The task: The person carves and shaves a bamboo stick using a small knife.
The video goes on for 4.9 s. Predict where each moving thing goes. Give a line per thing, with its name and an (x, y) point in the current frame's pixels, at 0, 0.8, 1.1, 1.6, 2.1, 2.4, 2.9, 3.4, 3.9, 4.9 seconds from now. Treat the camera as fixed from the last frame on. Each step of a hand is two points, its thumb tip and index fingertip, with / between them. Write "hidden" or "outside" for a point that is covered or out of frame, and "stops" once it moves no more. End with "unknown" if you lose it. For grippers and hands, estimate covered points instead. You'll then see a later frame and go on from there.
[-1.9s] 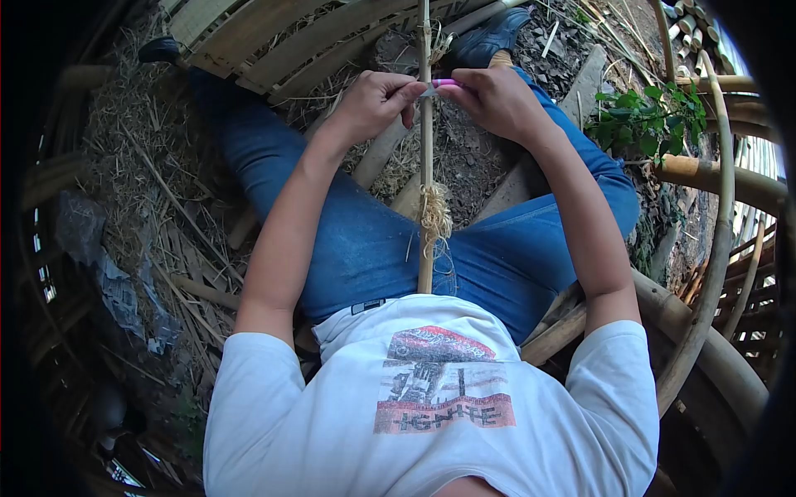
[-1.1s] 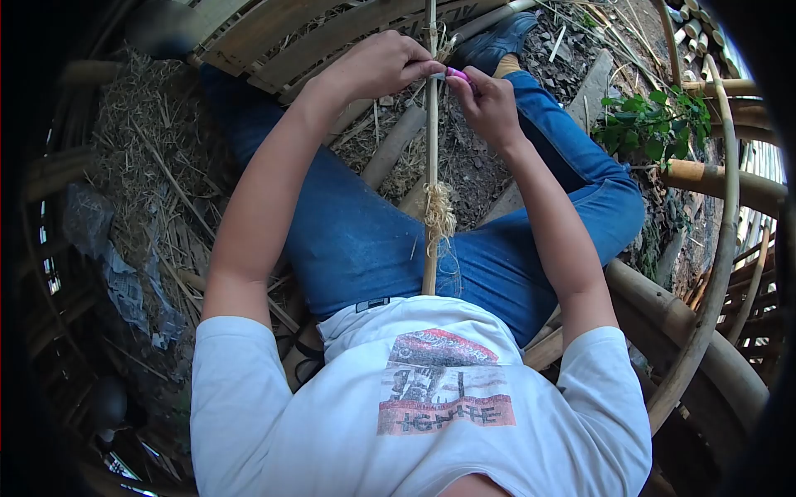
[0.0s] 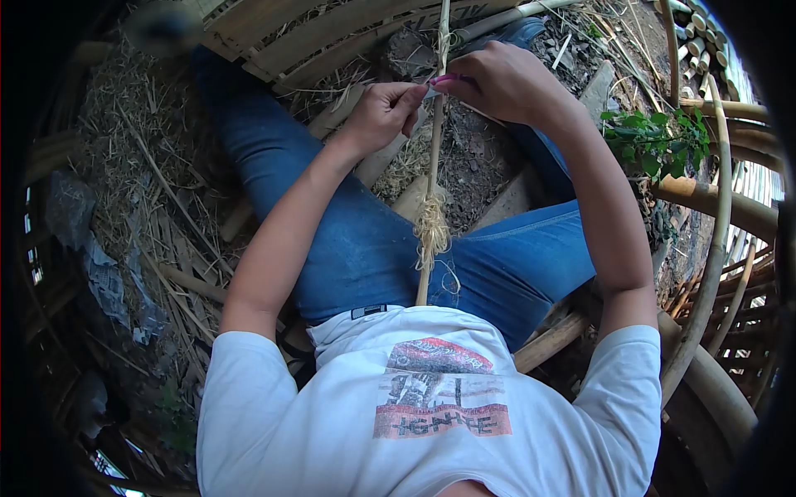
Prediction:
small knife with pink handle: (435, 82) (460, 74) (457, 91) (455, 107) (452, 87) (453, 105) (456, 70) (457, 104) (456, 108) (454, 100)
left hand: (426, 88)/(429, 109) (450, 76)/(448, 85) (448, 93)/(444, 113) (444, 111)/(443, 131) (441, 89)/(444, 106) (439, 107)/(442, 124) (447, 73)/(449, 82) (445, 105)/(447, 115) (443, 112)/(447, 117) (444, 101)/(441, 117)
right hand: (442, 87)/(456, 81) (465, 83)/(470, 75) (463, 97)/(477, 95) (458, 111)/(476, 113) (456, 91)/(475, 94) (454, 113)/(474, 114) (459, 77)/(473, 72) (460, 110)/(480, 111) (458, 119)/(476, 118) (456, 109)/(473, 107)

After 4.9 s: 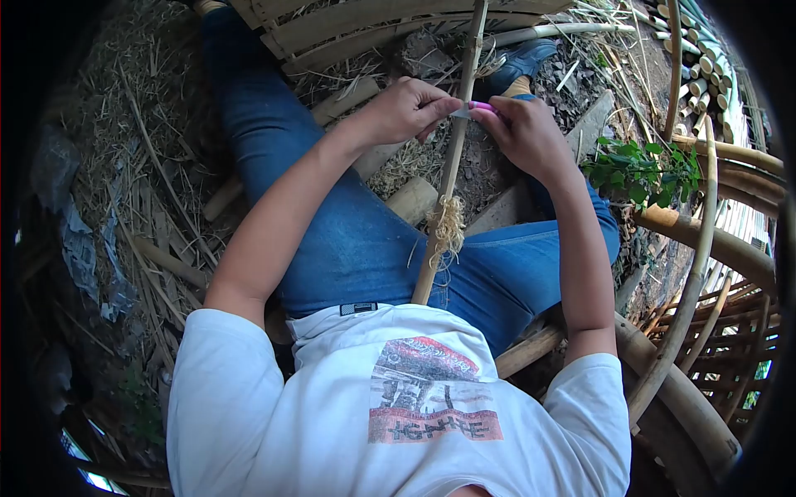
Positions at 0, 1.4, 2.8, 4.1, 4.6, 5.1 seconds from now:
small knife with pink handle: (471, 107) (475, 121) (466, 112) (461, 126) (467, 116) (444, 113)
bamboo stick with curled shavings: (454, 154) (446, 156) (424, 144) (420, 149) (426, 134) (426, 134)
left hand: (462, 106)/(454, 121) (462, 117)/(454, 121) (456, 110)/(433, 118) (452, 122)/(431, 130) (456, 89)/(426, 100) outside
right hand: (472, 116)/(487, 117) (473, 130)/(489, 139) (469, 123)/(472, 123) (467, 138)/(473, 138) (471, 127)/(478, 130) (451, 125)/(452, 128)

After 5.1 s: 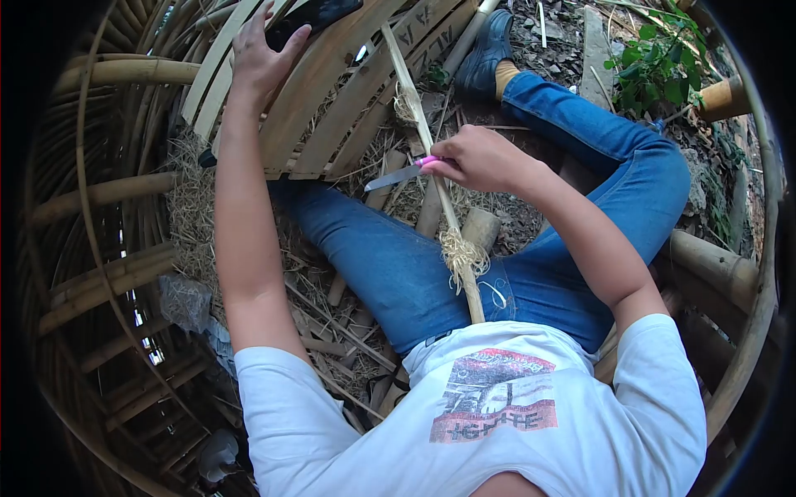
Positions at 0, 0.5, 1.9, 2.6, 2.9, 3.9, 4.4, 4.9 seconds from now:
small knife with pink handle: (420, 165) (431, 161) (432, 150) (426, 155) (430, 164) (433, 167) (431, 134) (432, 132)
black smartphone: (313, 17) (317, 13) (305, 19) (302, 23) (293, 45) stops
left hand: (304, 29)/(271, 4) (320, 34)/(275, 4) (316, 31)/(269, 6) (318, 36)/(271, 12) (290, 25)/(247, 10) (422, 169)/(415, 181) (419, 141)/(418, 155) (422, 142)/(417, 159)
right hand: (427, 172)/(439, 168) (437, 166)/(443, 163) (439, 156)/(453, 155) (432, 159)/(453, 156) (437, 172)/(452, 167) (438, 173)/(449, 169) (434, 140)/(450, 136) (437, 137)/(448, 136)

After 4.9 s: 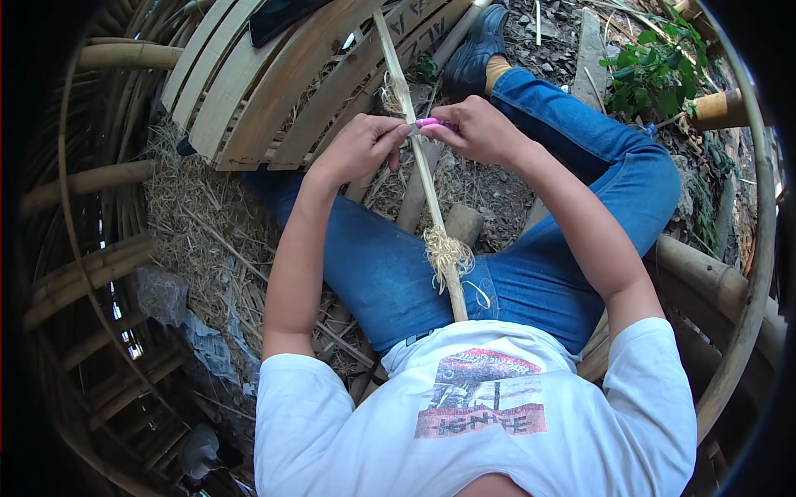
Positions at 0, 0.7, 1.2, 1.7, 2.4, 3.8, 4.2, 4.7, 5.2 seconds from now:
small knife with pink handle: (419, 124) (429, 154) (413, 126) (415, 134) (422, 169) (419, 156) (429, 197) (424, 141) (422, 130)
bamboo stick with curled shavings: (423, 166) (424, 173) (422, 168) (423, 171) (426, 180) stops
left hand: (408, 134)/(401, 151) (420, 165)/(407, 173) (406, 132)/(419, 140) (409, 141)/(421, 151) (416, 178)/(425, 188) (415, 162)/(422, 173) (424, 204)/(428, 215) (419, 147)/(419, 159) (414, 132)/(414, 142)
right hand: (424, 129)/(436, 129) (437, 164)/(448, 160) (420, 130)/(423, 125) (421, 142)/(426, 134) (431, 179)/(438, 172) (426, 165)/(437, 158) (436, 208)/(450, 198) (427, 151)/(441, 142) (425, 139)/(440, 134)

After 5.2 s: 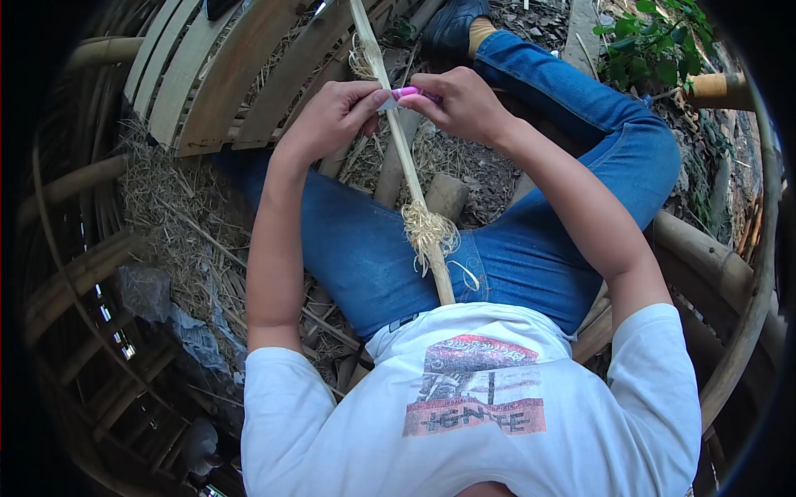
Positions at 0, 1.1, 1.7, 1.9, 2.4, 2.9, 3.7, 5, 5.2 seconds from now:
small knife with pink handle: (397, 94) (405, 120) (405, 123) (398, 109) (407, 136) (415, 165) (408, 151) (407, 114) (407, 120)
bamboo stick with curled shavings: (403, 149) (402, 149) (403, 148) (400, 145) (403, 156) (403, 150) (408, 171) (426, 172) (425, 174)
left hand: (387, 96)/(388, 108) (396, 123)/(395, 133) (397, 127)/(395, 138) (389, 116)/(388, 128) (395, 138)/(389, 160) (403, 168)/(394, 184) (399, 157)/(393, 171) (402, 124)/(409, 140) (402, 128)/(407, 146)
right hand: (401, 104)/(418, 98) (413, 129)/(432, 124) (414, 134)/(426, 126) (408, 119)/(422, 114) (413, 150)/(429, 138) (422, 178)/(436, 168) (415, 166)/(430, 149) (416, 123)/(429, 108) (421, 125)/(430, 111)

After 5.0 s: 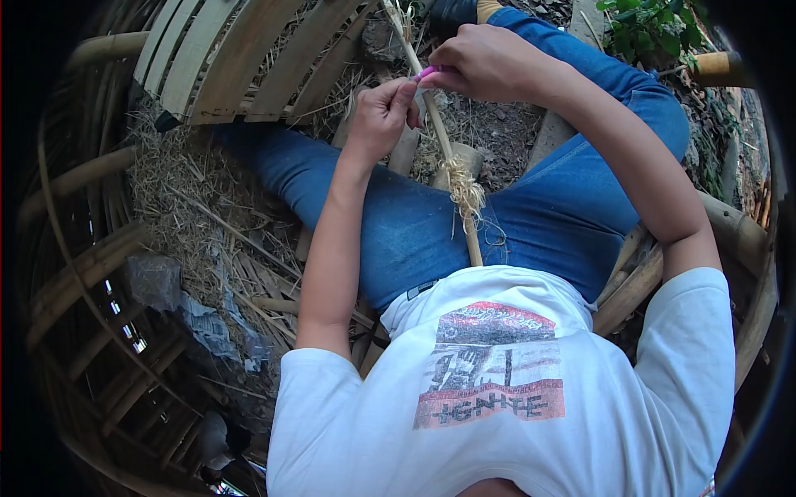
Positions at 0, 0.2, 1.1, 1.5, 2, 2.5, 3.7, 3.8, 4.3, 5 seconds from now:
small knife with pink handle: (420, 76) (421, 81) (417, 80) (411, 76) (410, 71) (413, 75) (421, 71) (420, 65) (432, 87) (442, 119)
left hand: (416, 84)/(423, 102) (417, 87)/(421, 108) (410, 89)/(426, 97) (405, 82)/(417, 95) (408, 77)/(418, 88) (408, 82)/(420, 89) (414, 79)/(425, 89) (413, 73)/(424, 82) (423, 93)/(434, 103) (438, 126)/(440, 133)
right hand: (430, 83)/(442, 70) (435, 85)/(443, 73) (427, 84)/(435, 71) (421, 80)/(432, 66) (414, 80)/(440, 69) (418, 80)/(433, 66) (425, 80)/(439, 65) (423, 70)/(440, 57) (436, 97)/(449, 84) (448, 129)/(468, 117)

